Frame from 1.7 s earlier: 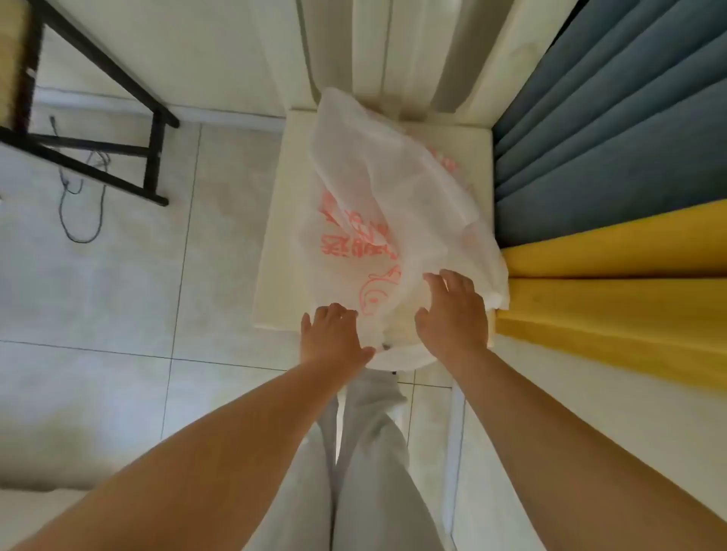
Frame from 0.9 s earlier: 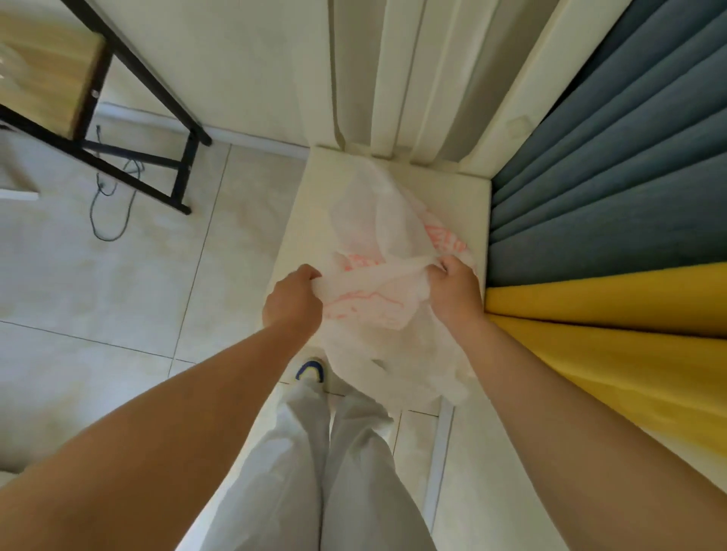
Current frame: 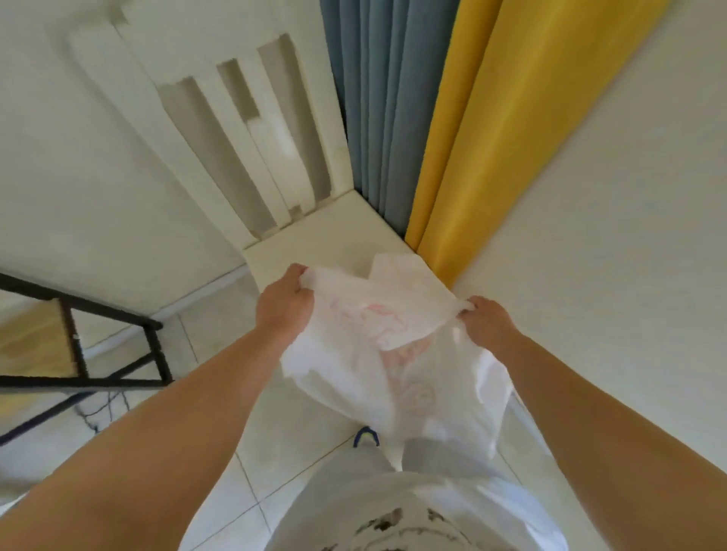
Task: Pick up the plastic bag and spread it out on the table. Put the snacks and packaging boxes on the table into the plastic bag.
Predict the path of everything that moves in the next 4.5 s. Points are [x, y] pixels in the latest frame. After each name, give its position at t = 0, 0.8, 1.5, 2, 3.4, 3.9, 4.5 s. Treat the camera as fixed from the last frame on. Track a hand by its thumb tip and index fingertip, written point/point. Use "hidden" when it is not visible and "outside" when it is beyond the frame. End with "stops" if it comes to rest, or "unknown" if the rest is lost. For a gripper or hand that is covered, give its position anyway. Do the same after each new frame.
white plastic bag with red print: [392, 352] outside hidden hidden outside outside outside
left hand: [300, 278]/[306, 274] outside/[703, 526] outside unknown
right hand: [464, 307]/[463, 303] outside unknown

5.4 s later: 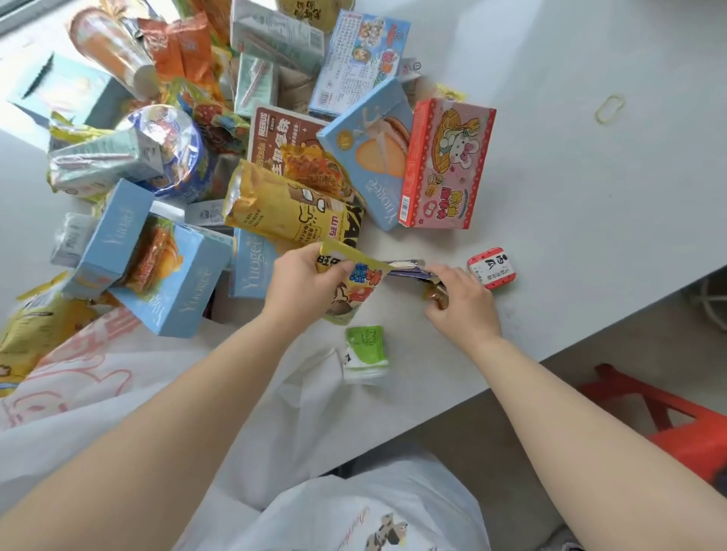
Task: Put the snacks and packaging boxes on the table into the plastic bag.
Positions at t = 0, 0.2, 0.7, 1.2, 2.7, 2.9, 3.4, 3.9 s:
white plastic bag with red print: [125, 415] [125, 415] [125, 415] [125, 415] [125, 415] [125, 415] [168, 458] [179, 457]
yellow-green cartoon snack packet: [350, 282] [388, 282] [405, 285] [395, 310] [100, 487] [147, 501] [129, 449] [147, 421]
navy sachet: hidden hidden hidden [389, 252] outside [40, 512] [61, 439] [42, 424]
bunch of navy and orange sachets: [418, 278] [434, 275] [461, 284] [449, 289] [67, 422] [34, 472] [147, 428] [108, 399]
left hand: [353, 260]/[358, 257] [393, 265]/[391, 262] [417, 259]/[415, 247] [397, 272]/[381, 271] outside [54, 545]/[56, 543] [63, 461]/[65, 451] [53, 438]/[58, 441]
right hand: [432, 304]/[426, 268] [435, 293]/[434, 274] [460, 293]/[476, 280] [454, 297]/[466, 286] [94, 409]/[64, 407] [68, 463]/[53, 476] [164, 413]/[158, 404] [132, 398]/[131, 380]

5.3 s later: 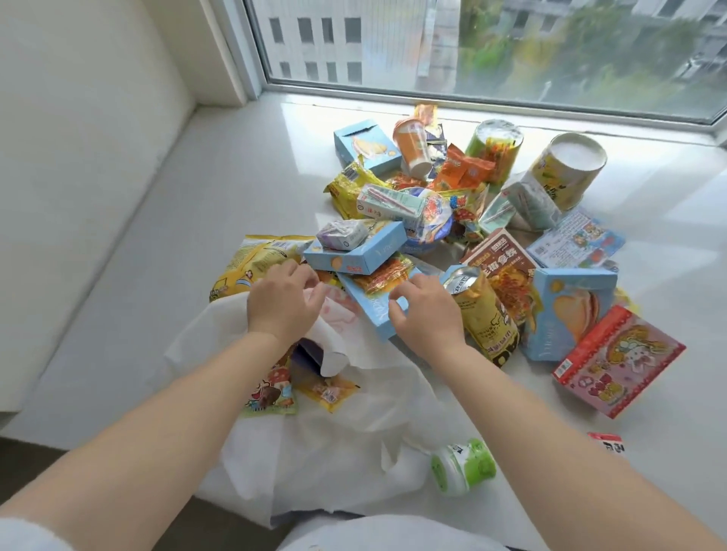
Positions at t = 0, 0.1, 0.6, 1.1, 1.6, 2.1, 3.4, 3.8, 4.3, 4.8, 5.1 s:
white plastic bag with red print: [324, 426] [324, 426] [324, 426] [324, 426] [324, 426] [324, 426] [324, 426] [280, 411] [279, 409] [248, 407] [264, 405]
navy sachet: hidden hidden [249, 324] [249, 324] [249, 324] [249, 324] [249, 324] [249, 324] [249, 324] [249, 324] [202, 336]
light blue biscuit box: [358, 249] [358, 249] [358, 249] [358, 249] [351, 256] [352, 230] [308, 340] [299, 335] [281, 335] [258, 359] [268, 371]
small purple drink carton: [343, 235] [343, 235] [350, 232] [327, 225] [319, 231] [307, 224] [262, 368] [260, 365] hidden hidden hidden
small orange snack packet: [384, 275] [384, 275] [375, 285] [366, 278] [393, 222] [363, 213] hidden hidden hidden hidden hidden
left hand: [320, 281]/[312, 287] [325, 281]/[322, 271] [330, 246]/[349, 204] [336, 229]/[319, 228] [333, 220]/[332, 235] [317, 215]/[313, 221] [281, 388]/[276, 370] [240, 391]/[196, 352] [183, 401]/[179, 387] [60, 343]/[63, 342] [137, 376]/[156, 355]
right hand: [391, 297]/[394, 296] [375, 291]/[380, 272] [390, 270]/[382, 263] [378, 283]/[384, 282] [376, 223]/[389, 232] [358, 222]/[397, 176] [308, 405]/[290, 353] [293, 374]/[285, 334] [279, 369]/[283, 335] [247, 381]/[240, 342] [217, 340]/[227, 336]

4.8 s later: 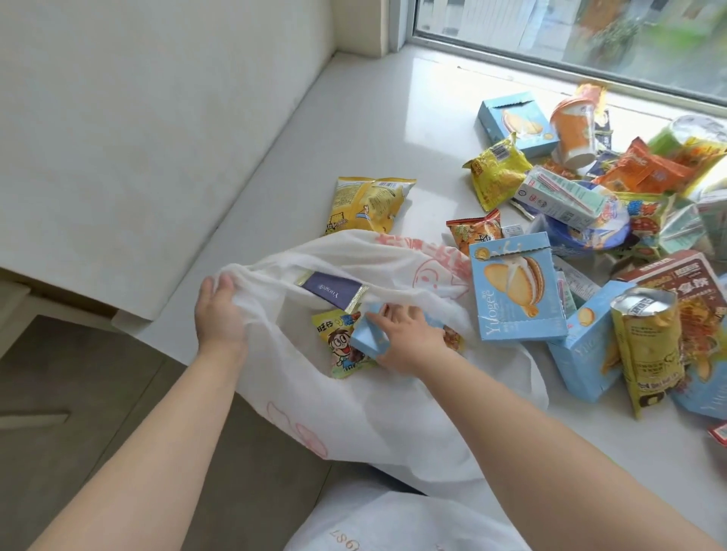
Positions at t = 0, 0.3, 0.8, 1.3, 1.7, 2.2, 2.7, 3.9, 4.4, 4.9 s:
white plastic bag with red print: [363, 375] [377, 377] [381, 379] [364, 370] [366, 372] [386, 382] [387, 383] [404, 379] stops
navy sachet: [332, 290] [350, 297] [351, 292] [351, 347] [327, 341] stops
light blue biscuit box: [386, 332] [398, 346] stops
light blue biscuit box: [517, 287] [517, 287] [517, 287] [517, 287] [517, 287] [517, 287] [517, 287] [518, 347] [557, 254] [480, 293]
red and yellow snack bag: [475, 231] [475, 231] [475, 231] [475, 231] [475, 231] [475, 231] [475, 231] [492, 258] [487, 209] [345, 187]
left hand: [226, 274]/[220, 271] [279, 320]/[298, 305] [313, 327]/[281, 289] [250, 262]/[256, 272] [259, 292]/[260, 298] [320, 313]/[320, 326] [347, 257]/[345, 230] [513, 246]/[451, 237] [500, 205]/[457, 198] [369, 191]/[322, 163]
right hand: [373, 351]/[368, 309] [362, 304]/[369, 302] [376, 293]/[358, 281] [378, 369]/[353, 341] [445, 318]/[442, 295] [513, 334]/[499, 340] [477, 314]/[473, 305] [489, 310]/[496, 320] [550, 263]/[574, 257] [492, 339]/[479, 313]

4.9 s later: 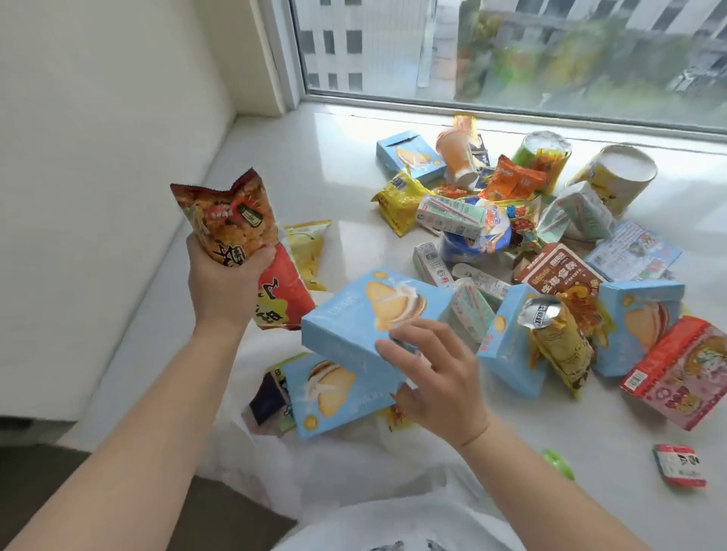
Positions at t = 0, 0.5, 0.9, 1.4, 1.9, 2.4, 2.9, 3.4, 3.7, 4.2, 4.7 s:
light blue biscuit box: [377, 320] [327, 445] [366, 383] [371, 353] [397, 332] [386, 333] stops
red and yellow snack bag: [244, 250] [241, 421] [308, 411] [316, 379] [338, 358] [328, 350] stops
yellow YAO chip bag: [560, 343] [560, 343] [560, 343] [560, 343] [560, 343] [560, 343] [561, 340] [481, 327] [466, 317] [449, 296] [460, 272]
left hand: [269, 249]/[222, 231] [257, 389]/[225, 381] [296, 370]/[269, 386] [331, 357]/[278, 340] [350, 323]/[315, 309] [537, 359]/[545, 325] [562, 350]/[564, 307] [519, 322]/[474, 316] [490, 310]/[461, 308] [470, 283]/[444, 293] [484, 267]/[459, 269]
right hand: [402, 357]/[381, 337] [376, 452]/[364, 437] [400, 409]/[394, 383] [370, 397]/[372, 354] [392, 358]/[400, 328] [577, 406]/[573, 392] [637, 376]/[622, 367] [573, 313]/[562, 281] [535, 277]/[516, 257] [503, 264]/[493, 258] [513, 253]/[509, 253]

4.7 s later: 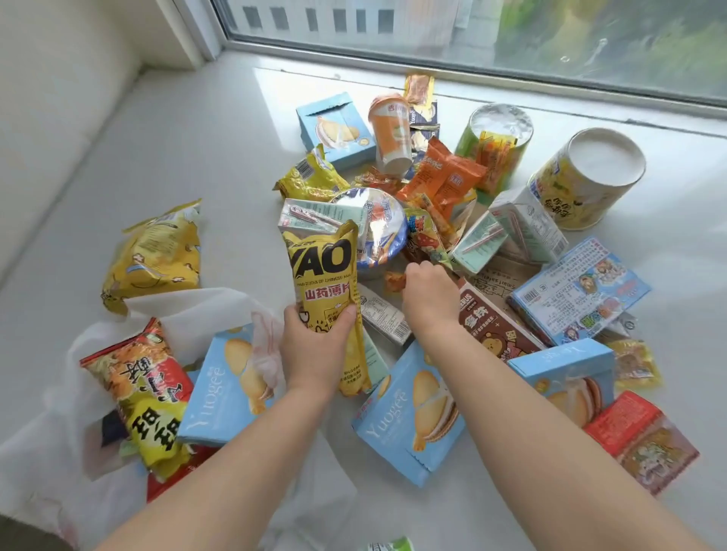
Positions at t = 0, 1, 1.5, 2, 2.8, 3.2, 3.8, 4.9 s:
white plastic bag with red print: [170, 432] [170, 432] [170, 432] [170, 432] [170, 432] [170, 432] [210, 406] [270, 394]
yellow YAO chip bag: [328, 304] [354, 224] [345, 270] [207, 444] [167, 393] [105, 408] [150, 417] [157, 439]
bunch of colorful snack packets: [411, 261] [415, 241] [436, 283] [319, 473] [194, 414] [184, 441] [258, 475] hidden
left hand: [350, 305]/[322, 303] [374, 210]/[339, 212] [367, 271]/[337, 267] [214, 466]/[168, 448] [169, 404]/[121, 390] [183, 424]/[161, 365] [265, 448]/[278, 390] [143, 388]/[154, 394]
right hand: [415, 279]/[413, 276] [409, 233]/[427, 224] [446, 283]/[459, 279] [322, 465]/[335, 445] [202, 445]/[215, 407] [170, 462]/[209, 407] [338, 458]/[334, 466] [117, 437]/[142, 361]

